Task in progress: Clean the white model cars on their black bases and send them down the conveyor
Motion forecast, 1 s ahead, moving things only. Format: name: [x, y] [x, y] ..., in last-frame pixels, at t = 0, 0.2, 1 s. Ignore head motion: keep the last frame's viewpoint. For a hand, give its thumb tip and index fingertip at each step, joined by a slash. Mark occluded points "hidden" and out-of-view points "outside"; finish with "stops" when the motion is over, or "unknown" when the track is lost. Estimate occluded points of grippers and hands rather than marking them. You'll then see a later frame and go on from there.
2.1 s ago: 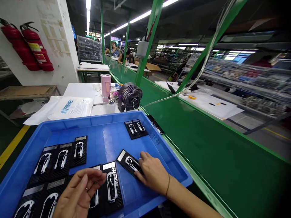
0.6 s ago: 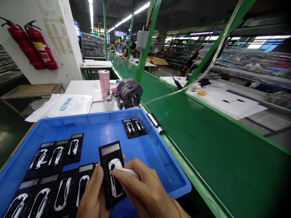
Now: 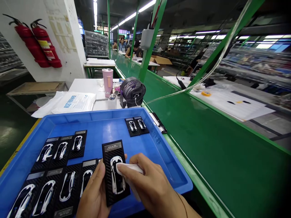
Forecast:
white cleaning cloth: [130, 170] [125, 174] [129, 177]
left hand: [105, 160]/[110, 153] [107, 161]/[112, 152] [107, 159]/[116, 154]
right hand: [130, 175]/[117, 164] [129, 181]/[115, 174] [132, 177]/[121, 165]

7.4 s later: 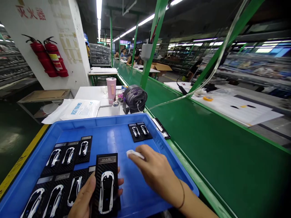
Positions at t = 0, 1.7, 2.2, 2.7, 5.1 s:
white model car on black base: [106, 188] hidden hidden [94, 166] hidden
white cleaning cloth: [135, 155] [122, 111] [124, 114] [120, 119] hidden
right hand: [138, 160]/[129, 155] [116, 100]/[118, 100] [115, 105]/[118, 103] [120, 109]/[114, 107] unknown

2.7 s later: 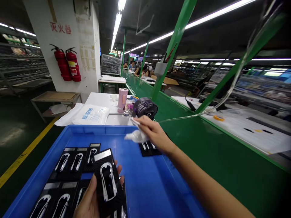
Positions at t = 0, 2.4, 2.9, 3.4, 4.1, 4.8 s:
white model car on black base: [108, 182] hidden hidden [129, 176] [128, 173] [129, 178]
white cleaning cloth: [137, 133] hidden hidden [167, 193] [136, 178] [134, 186]

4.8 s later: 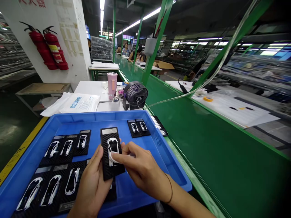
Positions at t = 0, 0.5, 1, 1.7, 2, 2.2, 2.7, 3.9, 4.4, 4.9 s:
white model car on black base: [112, 153] [110, 153] [105, 158] [103, 160] [102, 162] [101, 162] [104, 161] [103, 165] stops
white cleaning cloth: [113, 157] [133, 164] [128, 169] [122, 168] [119, 166] [111, 167] [121, 168] [116, 169] [119, 168] [119, 168]
left hand: [107, 148]/[112, 140] [102, 150]/[113, 143] [98, 153]/[103, 150] [94, 154]/[101, 150] [94, 154]/[99, 150] [96, 155]/[101, 152] [99, 155]/[106, 153] [96, 156]/[102, 152] stops
right hand: [126, 160]/[112, 154] [133, 163]/[125, 150] [129, 167]/[121, 155] [129, 174]/[118, 164] [128, 176]/[116, 164] [124, 176]/[107, 167] [130, 179]/[116, 165] [128, 181]/[111, 171] [127, 179]/[110, 169] [129, 180]/[111, 170]

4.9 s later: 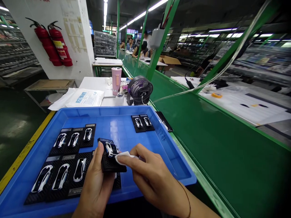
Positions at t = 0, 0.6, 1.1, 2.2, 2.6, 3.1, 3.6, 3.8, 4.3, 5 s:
white cleaning cloth: [125, 157] [126, 157] [131, 155] [126, 154] [129, 153] [126, 153] [125, 152] [136, 154] [126, 159] [124, 157]
left hand: [103, 144]/[108, 144] [105, 146]/[111, 145] [107, 146]/[116, 144] [108, 147]/[110, 144] [107, 146]/[113, 144] [107, 147]/[112, 145] [109, 147]/[109, 143] [104, 145]/[111, 145] [107, 146]/[112, 147] unknown
right hand: [136, 168]/[118, 158] [134, 167]/[118, 159] [128, 155]/[120, 146] [123, 157]/[117, 152] [125, 154]/[119, 148] [121, 156]/[117, 151] [122, 157]/[118, 151] [130, 150]/[126, 145] [130, 165]/[118, 159] [131, 165]/[118, 159]

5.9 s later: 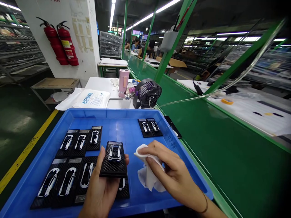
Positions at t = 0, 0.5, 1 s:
white model car on black base: [114, 158] [117, 164] [120, 172]
white cleaning cloth: [149, 168] [129, 169] [135, 181]
right hand: [149, 161]/[138, 154] [137, 180]/[121, 170] [143, 187]/[126, 185]

